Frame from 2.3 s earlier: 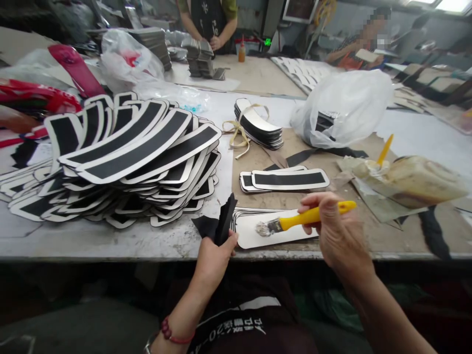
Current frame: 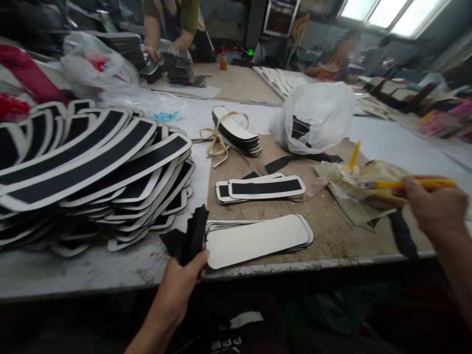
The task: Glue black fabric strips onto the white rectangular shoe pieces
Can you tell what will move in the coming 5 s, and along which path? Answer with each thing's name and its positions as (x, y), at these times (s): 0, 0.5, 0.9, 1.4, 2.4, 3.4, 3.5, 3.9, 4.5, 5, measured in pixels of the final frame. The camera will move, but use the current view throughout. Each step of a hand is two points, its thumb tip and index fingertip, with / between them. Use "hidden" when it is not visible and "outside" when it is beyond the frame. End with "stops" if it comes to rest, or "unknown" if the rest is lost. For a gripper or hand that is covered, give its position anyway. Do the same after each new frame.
yellow-handled glue brush: (402, 184) (255, 250) (306, 247) (320, 251) (260, 270) (309, 259) (301, 249) (324, 245) (249, 296) (219, 309)
bundle of black fabric strips: (190, 241) (188, 246) (190, 246) (188, 248) (187, 251) (187, 250) (188, 248) (189, 249) (156, 278) (169, 289)
left hand: (210, 249)/(206, 254) (207, 258)/(205, 256) (207, 258)/(204, 258) (209, 259)/(206, 259) (206, 260)/(205, 260) (209, 258)/(205, 257) (209, 258)/(206, 257) (208, 259)/(206, 258) (176, 286)/(191, 294) (192, 307)/(206, 317)
right hand: (397, 177)/(393, 181) (264, 244)/(262, 242) (308, 244)/(309, 242) (316, 253)/(313, 247) (264, 269)/(260, 267) (308, 260)/(303, 254) (303, 253)/(299, 247) (321, 250)/(317, 242) (226, 280)/(231, 277) (193, 285)/(210, 305)

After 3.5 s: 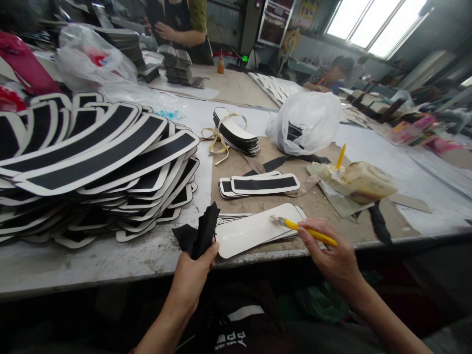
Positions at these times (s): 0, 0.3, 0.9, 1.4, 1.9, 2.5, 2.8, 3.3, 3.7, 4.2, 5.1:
yellow-handled glue brush: (302, 229) (321, 225) (267, 259) (242, 271) (307, 237) (248, 221) (243, 221) (241, 222) (240, 223) (301, 211) (308, 210)
bundle of black fabric strips: (201, 234) (202, 234) (182, 252) (194, 261) (179, 269) (198, 238) (199, 235) (201, 231) (204, 228) (202, 229) (199, 230)
black fabric strip: hidden hidden hidden (227, 245) (286, 216) (254, 235) (253, 232) (253, 231) (255, 234) (258, 228) (254, 229)
left hand: (222, 241)/(215, 243) (220, 242)/(216, 244) (203, 257)/(213, 266) (218, 273)/(228, 282) (206, 276)/(208, 278) (219, 243)/(215, 248) (218, 243)/(214, 245) (221, 235)/(214, 245) (221, 233)/(216, 243) (222, 233)/(215, 243) (222, 235)/(211, 243)
right hand: (305, 232)/(301, 228) (319, 229)/(315, 223) (248, 247)/(250, 248) (220, 252)/(232, 272) (274, 217)/(285, 223) (236, 240)/(249, 233) (233, 238)/(244, 234) (232, 236)/(241, 234) (233, 236)/(242, 233) (287, 214)/(293, 218) (282, 211)/(290, 212)

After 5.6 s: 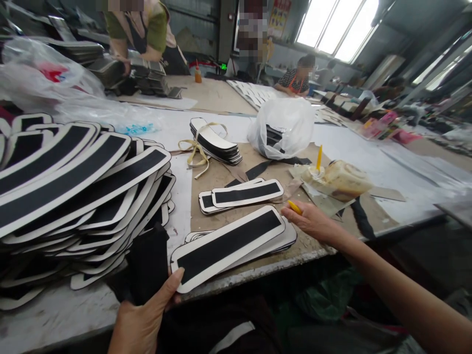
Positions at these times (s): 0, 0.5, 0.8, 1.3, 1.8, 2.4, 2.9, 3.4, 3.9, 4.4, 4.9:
yellow-handled glue brush: (301, 211) (303, 255) (304, 250) (304, 241) (311, 235) (293, 193) (306, 188) (327, 179) (302, 186) (281, 192) (282, 191)
bundle of black fabric strips: (149, 267) (136, 273) (140, 273) (152, 263) (160, 247) (157, 236) (203, 233) (230, 231) (198, 211) stops
white rectangular shoe piece: (230, 247) (233, 254) (233, 253) (241, 243) (243, 234) (245, 187) (261, 173) (318, 217) (296, 221) stops
black fabric strip: (230, 247) (233, 253) (233, 253) (241, 243) (243, 234) (245, 186) (261, 173) (318, 216) (296, 221) stops
left hand: (185, 271)/(172, 271) (174, 275)/(166, 268) (179, 277)/(172, 267) (191, 265)/(181, 259) (195, 252)/(183, 253) (186, 237)/(186, 245) (198, 248)/(202, 252) (221, 229)/(228, 234) (234, 218)/(237, 220) (241, 216)/(244, 212) (235, 217)/(242, 215)
right hand: (281, 210)/(292, 220) (285, 226)/(295, 236) (284, 224)/(294, 238) (294, 206)/(297, 223) (293, 208)/(298, 220) (275, 173)/(283, 179) (292, 167)/(298, 176) (306, 177)/(315, 185) unknown

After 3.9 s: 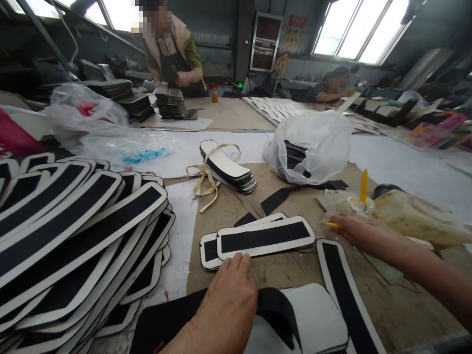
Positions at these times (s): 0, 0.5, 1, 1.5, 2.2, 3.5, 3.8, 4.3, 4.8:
yellow-handled glue brush: (350, 239) (315, 241) (315, 238) (316, 238) (315, 238) (312, 236) stops
left hand: (245, 292)/(251, 289) (256, 284)/(261, 271) (248, 282)/(258, 274) (242, 286)/(252, 281) (227, 280)/(240, 278) (217, 271)/(222, 268) (225, 275)/(232, 272) (214, 276)/(231, 268) (202, 273)/(223, 266)

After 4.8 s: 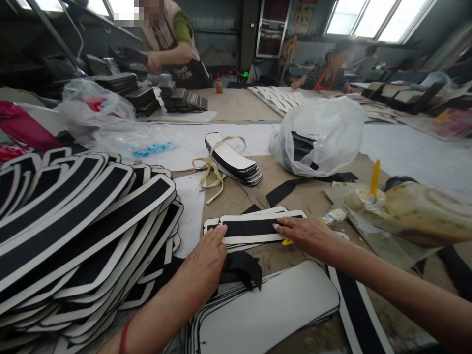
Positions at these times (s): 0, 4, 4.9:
yellow-handled glue brush: (315, 226) (424, 286) outside
bundle of black fabric strips: (225, 265) outside outside
left hand: (210, 259)/(228, 253) outside outside
right hand: (296, 232)/(275, 228) (466, 294)/(440, 278) outside/(267, 342)

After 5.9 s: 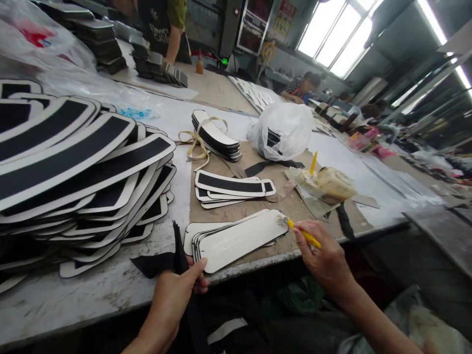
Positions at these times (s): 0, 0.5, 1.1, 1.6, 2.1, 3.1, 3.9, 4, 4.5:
yellow-handled glue brush: (301, 232) (287, 247) (258, 259) (261, 252) (303, 241) (256, 274) (247, 291) (272, 272) (242, 234)
bundle of black fabric strips: (176, 258) (176, 258) (175, 259) (176, 261) (174, 265) (146, 283) (181, 304) (176, 317) (167, 269)
black fabric strip: hidden hidden hidden hidden hidden hidden (236, 262) (271, 226) (245, 252)
left hand: (209, 259)/(199, 264) (208, 258)/(196, 261) (208, 260)/(197, 263) (207, 260)/(198, 263) (208, 260)/(198, 263) (182, 281)/(186, 290) (208, 324)/(218, 313) (204, 329)/(209, 320) (199, 264)/(190, 269)
right hand: (299, 234)/(293, 227) (284, 251)/(275, 243) (266, 257)/(259, 255) (265, 251)/(259, 248) (302, 242)/(298, 237) (237, 267)/(237, 271) (245, 246)/(244, 247) (261, 239)/(261, 240) (226, 249)/(240, 250)

